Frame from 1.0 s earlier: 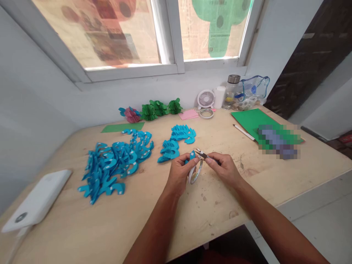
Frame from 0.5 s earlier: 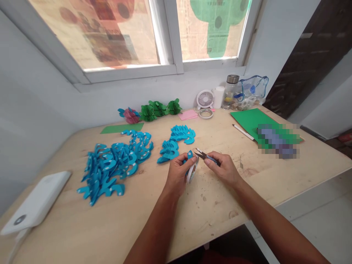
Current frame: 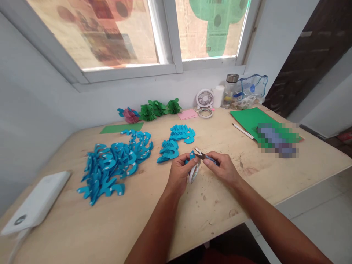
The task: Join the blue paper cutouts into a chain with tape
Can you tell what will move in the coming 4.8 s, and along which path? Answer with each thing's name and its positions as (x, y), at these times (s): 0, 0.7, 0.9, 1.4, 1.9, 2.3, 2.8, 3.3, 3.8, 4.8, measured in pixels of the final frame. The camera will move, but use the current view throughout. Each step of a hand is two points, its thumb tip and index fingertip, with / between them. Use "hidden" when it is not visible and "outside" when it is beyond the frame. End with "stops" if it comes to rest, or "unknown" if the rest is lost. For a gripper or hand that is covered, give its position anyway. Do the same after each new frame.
thread snips with blue handle: (207, 157) (207, 157) (208, 157) (209, 155) (210, 155) (213, 153) (212, 154) (207, 158) (211, 154) (208, 157)
thin white tape roll: (194, 172) (195, 172) (196, 171) (194, 172) (197, 175) (200, 172) (201, 168) (198, 171) (196, 167) (194, 166)
left hand: (200, 158)/(198, 160) (201, 159)/(200, 159) (201, 160)/(200, 159) (201, 159)/(199, 159) (206, 162)/(204, 164) (208, 163)/(203, 153) (206, 162)/(203, 163) (203, 160)/(202, 161) (198, 157)/(195, 158) (195, 155)/(193, 156)
right hand: (204, 161)/(203, 163) (204, 161)/(202, 163) (204, 161)/(203, 163) (205, 159)/(203, 160) (205, 161)/(207, 163) (208, 158)/(209, 160) (208, 159)/(208, 159) (202, 163)/(206, 158) (208, 157)/(209, 159) (205, 161)/(206, 163)

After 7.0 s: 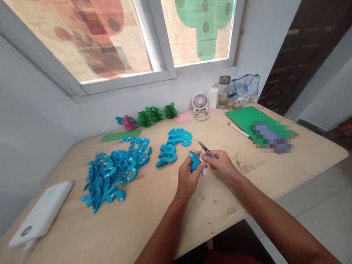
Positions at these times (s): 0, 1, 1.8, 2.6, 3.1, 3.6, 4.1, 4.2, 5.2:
thread snips with blue handle: (207, 150) (211, 149) (211, 149) (217, 145) (207, 149) (201, 159) (199, 161) (199, 161) (205, 154)
thin white tape roll: (203, 163) (199, 162) (202, 161) (219, 139) (226, 145) stops
blue paper cutout: (195, 161) (194, 165) (192, 164) (179, 160) (189, 162) (182, 162) (180, 162) (180, 163) (192, 162)
left hand: (205, 163)/(201, 153) (205, 165)/(203, 154) (203, 163)/(201, 152) (189, 158)/(184, 150) (193, 156)/(194, 152) (189, 156)/(189, 156) (187, 156)/(187, 157) (186, 157)/(186, 157) (199, 163)/(199, 160)
right hand: (202, 157)/(203, 161) (206, 155)/(211, 162) (206, 153)/(211, 163) (214, 149)/(215, 151) (205, 152)/(204, 156) (201, 159)/(199, 168) (199, 162)/(199, 172) (199, 163)/(198, 173) (201, 160)/(204, 164)

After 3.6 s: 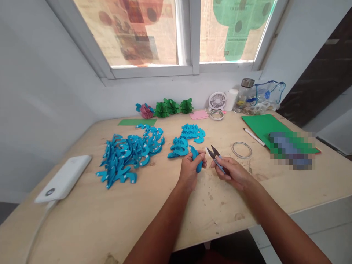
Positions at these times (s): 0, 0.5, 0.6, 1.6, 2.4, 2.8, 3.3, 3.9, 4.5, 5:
thread snips with blue handle: (216, 158) (214, 160) (214, 160) (221, 154) (223, 151) (224, 151) (223, 152) (223, 153) (224, 152) (221, 154)
blue paper cutout: (196, 158) (194, 158) (194, 158) (205, 160) (206, 159) (211, 159) (212, 160) (212, 162) (215, 162) (212, 158)
left hand: (205, 154)/(204, 153) (202, 153)/(201, 154) (201, 153)/(200, 154) (213, 162)/(212, 159) (216, 164)/(211, 156) (220, 167)/(215, 158) (215, 161)/(214, 163) (217, 163)/(213, 162) (214, 160)/(214, 163) (211, 158)/(212, 160)
right hand: (217, 158)/(212, 167) (214, 161)/(211, 171) (214, 162)/(211, 172) (216, 159)/(217, 164) (216, 156)/(215, 159) (216, 155)/(218, 161) (216, 156)/(219, 162) (215, 157)/(216, 162) stops

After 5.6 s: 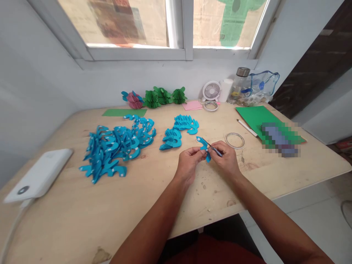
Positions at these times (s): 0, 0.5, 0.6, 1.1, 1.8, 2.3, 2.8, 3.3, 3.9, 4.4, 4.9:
thread snips with blue handle: (215, 150) (214, 150) (214, 150) (212, 151) (217, 143) (216, 144) (216, 143) (211, 147) (207, 152) (206, 155) (210, 150)
blue paper cutout: (205, 147) (204, 148) (204, 148) (203, 149) (202, 148) (207, 145) (196, 141) (195, 138) stops
left hand: (207, 151)/(206, 151) (207, 152)/(206, 151) (207, 152)/(206, 151) (206, 152)/(203, 150) (205, 151)/(198, 146) (210, 153)/(204, 148) (201, 149)/(194, 144) (196, 147)/(195, 142) (193, 143)/(196, 143) (198, 147)/(196, 149) (194, 142)/(194, 144)

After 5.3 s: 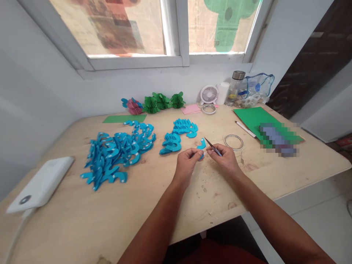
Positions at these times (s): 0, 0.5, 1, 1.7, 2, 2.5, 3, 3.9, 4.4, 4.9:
left hand: (204, 152)/(204, 155) (204, 155)/(203, 149) (204, 155)/(197, 145) (204, 154)/(205, 155) stops

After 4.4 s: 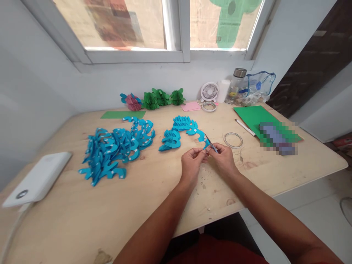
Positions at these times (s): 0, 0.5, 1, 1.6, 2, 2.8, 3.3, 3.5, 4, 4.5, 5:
thread snips with blue handle: (212, 144) (213, 145) (217, 141) (215, 142) (212, 146) (207, 151) (209, 151) (210, 150) (208, 150) (211, 146) (208, 148)
blue paper cutout: (202, 139) (202, 139) (204, 139) (202, 140) (199, 145) (194, 147) (198, 152) (201, 155) (200, 160) (198, 158) (194, 156)
left hand: (206, 151)/(206, 151) (205, 151)/(205, 152) (207, 151)/(206, 152) (207, 150)/(206, 150) (199, 146)/(194, 143) (194, 148)/(194, 144) (201, 148)/(201, 150) (205, 148)/(204, 150) (202, 148)/(200, 148) (201, 147)/(204, 146) (204, 147)/(203, 147)
right hand: (206, 148)/(207, 152) (208, 147)/(207, 153) (211, 143)/(211, 149) (208, 146)/(210, 151) (206, 150)/(207, 154) (201, 155)/(203, 158) (203, 153)/(203, 155) (205, 152)/(204, 156) (205, 154)/(204, 154) (211, 144)/(205, 155) (209, 146)/(204, 157)

